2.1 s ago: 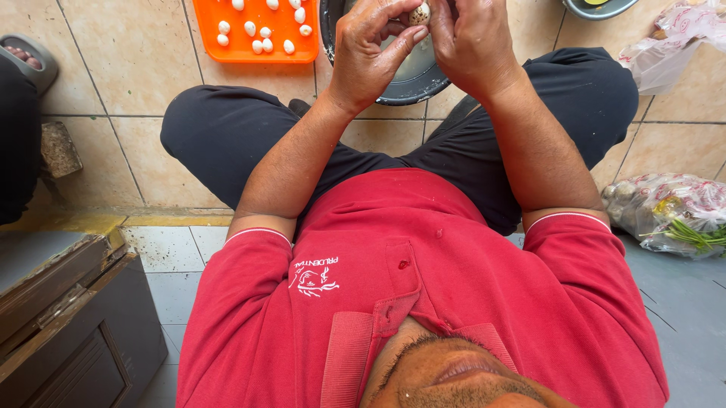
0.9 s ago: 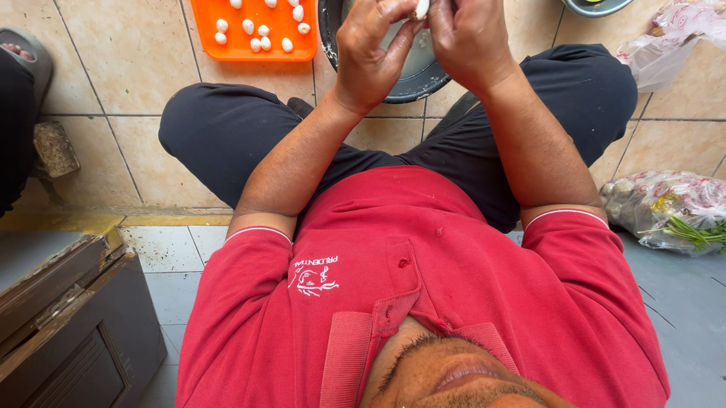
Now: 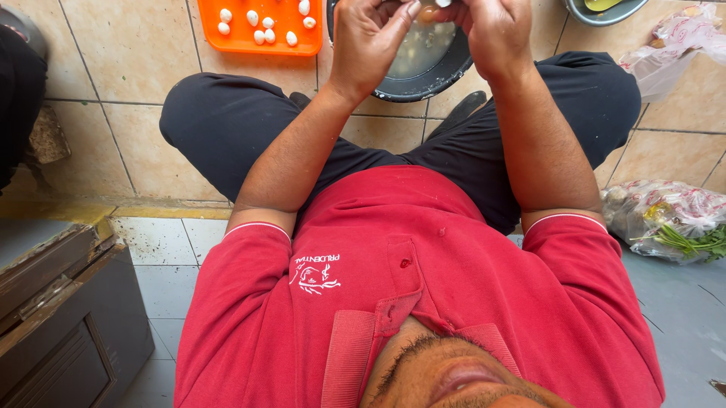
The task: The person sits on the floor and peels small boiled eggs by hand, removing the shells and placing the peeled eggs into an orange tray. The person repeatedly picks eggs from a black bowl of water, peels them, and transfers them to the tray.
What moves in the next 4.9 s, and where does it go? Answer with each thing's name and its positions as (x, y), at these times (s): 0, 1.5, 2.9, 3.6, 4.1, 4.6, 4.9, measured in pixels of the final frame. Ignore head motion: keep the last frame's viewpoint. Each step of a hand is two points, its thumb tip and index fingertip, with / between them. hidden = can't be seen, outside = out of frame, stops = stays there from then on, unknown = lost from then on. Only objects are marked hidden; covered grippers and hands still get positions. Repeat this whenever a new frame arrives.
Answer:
small quail egg: (442, 2) (413, 1) (420, 1) (428, 0) (418, 5) hidden hidden
left hand: (416, 5)/outside (422, 7)/outside (426, 13)/outside outside (416, 2)/(421, 7) outside outside
right hand: outside outside outside/(432, 5) outside outside/(455, 4) (430, 33)/(420, 24) (395, 64)/(384, 54)

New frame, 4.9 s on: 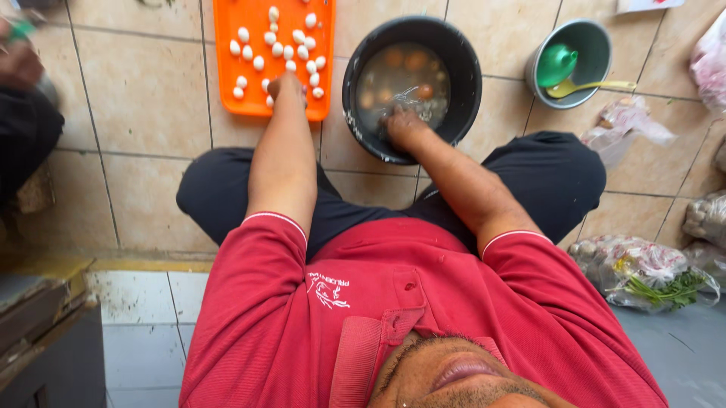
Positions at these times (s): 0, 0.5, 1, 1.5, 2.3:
left hand: (288, 64)/(288, 67) (302, 58)/(299, 64) (421, 124)/(429, 113) (407, 110)/(407, 100) (430, 80)/(435, 67)
right hand: (392, 133)/(381, 124) (389, 127)/(383, 110) (363, 116)/(356, 103) (357, 135)/(349, 119) (439, 86)/(438, 74)

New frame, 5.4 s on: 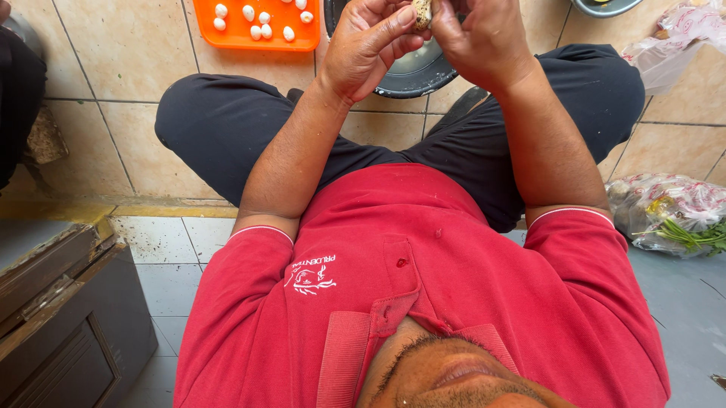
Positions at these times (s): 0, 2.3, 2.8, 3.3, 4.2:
left hand: (408, 14)/(421, 3) (424, 24)/(420, 2) (407, 11)/outside (401, 8)/(411, 1) (394, 1)/outside
right hand: (439, 2)/(436, 10) outside/(440, 1) outside/(433, 12) outside/(455, 6) (434, 0)/(428, 7)

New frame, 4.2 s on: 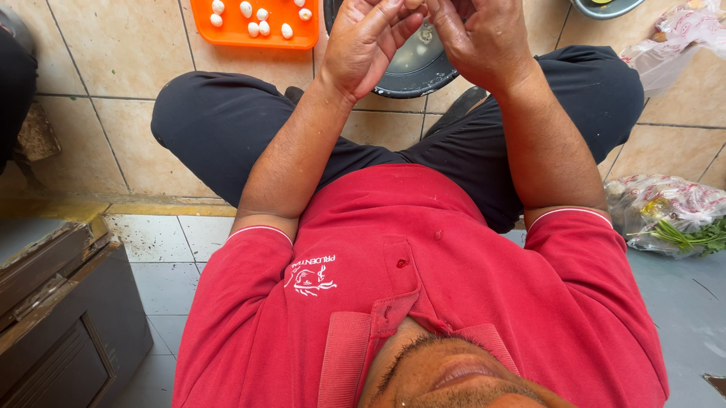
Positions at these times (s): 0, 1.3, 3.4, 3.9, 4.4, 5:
left hand: outside (411, 11)/(419, 5) (420, 4)/outside unknown

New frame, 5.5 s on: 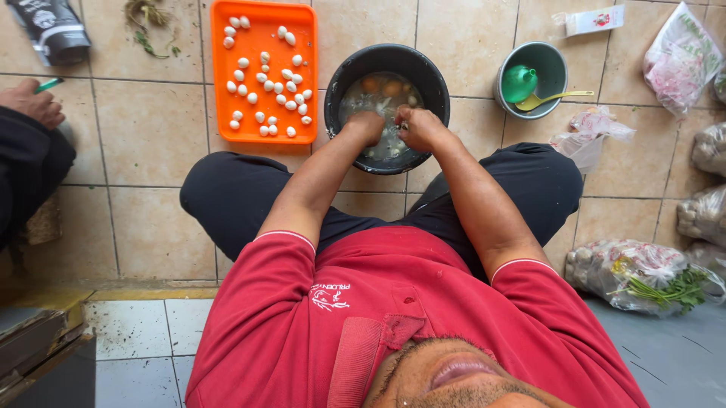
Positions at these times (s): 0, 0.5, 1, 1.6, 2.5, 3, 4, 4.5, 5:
left hand: (374, 133)/(375, 127) (382, 138)/(380, 126) (396, 133)/(395, 125) (395, 132)/(395, 125) (389, 124)/(388, 117) (387, 118)/(386, 112) (389, 97)/(392, 91) (377, 100)/(385, 95) (377, 101)/(382, 89)
right hand: (400, 134)/(399, 122) (348, 142)/(339, 132) (401, 137)/(405, 131) (364, 103)/(352, 98) (358, 117)/(340, 113) (343, 125)/(335, 119) (397, 90)/(391, 88) (390, 92)/(387, 94) (386, 104)/(395, 96)

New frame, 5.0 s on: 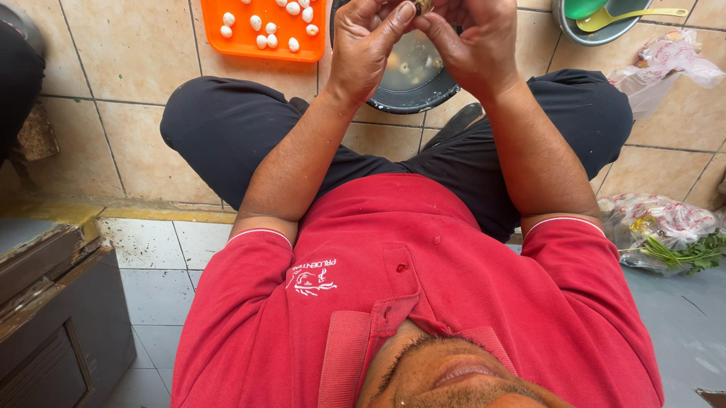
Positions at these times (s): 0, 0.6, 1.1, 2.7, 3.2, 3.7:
left hand: (404, 13)/outside (420, 22)/(413, 8) (419, 25)/(418, 13) (417, 27)/(421, 4) (425, 32)/(415, 12) (418, 27)/(414, 5)
right hand: (416, 20)/(428, 8) (436, 10)/(434, 7) (437, 16)/(439, 19) (449, 17)/(453, 24) (435, 10)/(433, 13) (435, 10)/(432, 14)

